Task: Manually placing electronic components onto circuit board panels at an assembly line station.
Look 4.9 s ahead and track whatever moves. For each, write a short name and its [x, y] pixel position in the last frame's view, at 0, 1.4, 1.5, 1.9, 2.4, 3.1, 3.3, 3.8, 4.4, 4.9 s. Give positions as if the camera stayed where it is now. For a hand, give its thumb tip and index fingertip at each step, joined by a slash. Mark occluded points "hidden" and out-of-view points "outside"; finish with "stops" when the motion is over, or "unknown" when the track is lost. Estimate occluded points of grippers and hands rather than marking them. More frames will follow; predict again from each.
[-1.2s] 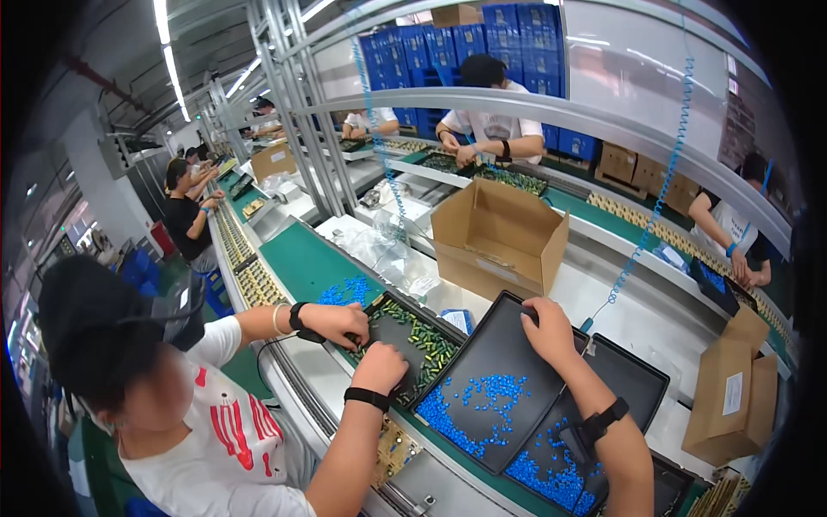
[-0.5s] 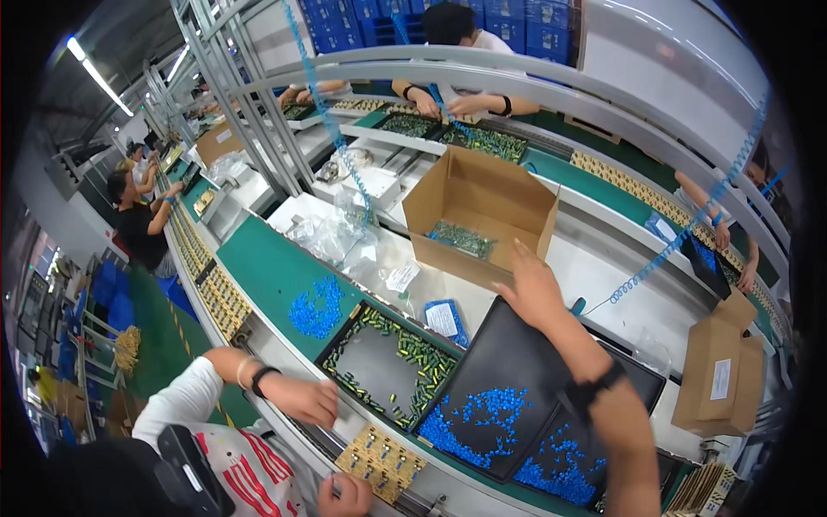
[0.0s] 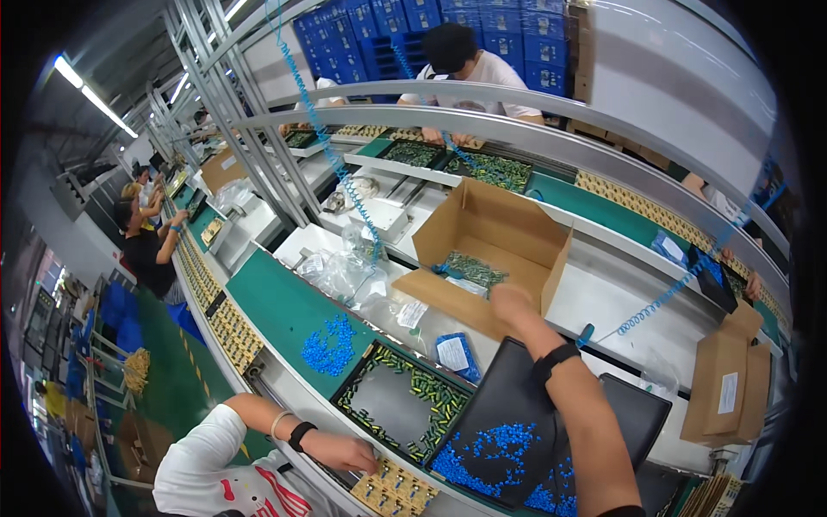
clear plastic bag of green capacitors: [473, 273] [479, 257] [488, 254] outside hidden outside outside outside outside outside
left hand: [365, 473]/[371, 474] [434, 490]/[433, 479] [432, 495]/[431, 483] outside outside outside outside outside outside outside
right hand: [495, 303]/[497, 300] [502, 216]/[505, 214] [520, 209]/[523, 206] [729, 448]/[721, 434] unknown

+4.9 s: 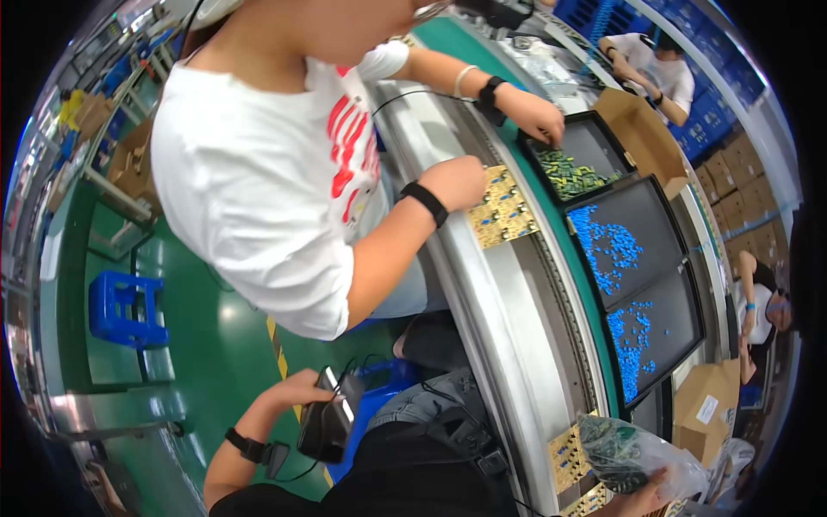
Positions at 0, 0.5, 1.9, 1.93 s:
clear plastic bag of green capacitors: [636, 459] [600, 507] [688, 474] [692, 469]
black handheld device with cable: [331, 415] [453, 365] hidden hidden
left hand: [339, 403]/[330, 404] [456, 378]/[457, 383] [659, 498]/[688, 463] [659, 496]/[694, 457]
right hand: [663, 461]/[673, 456] outside [690, 503]/[685, 488] [694, 498]/[690, 486]

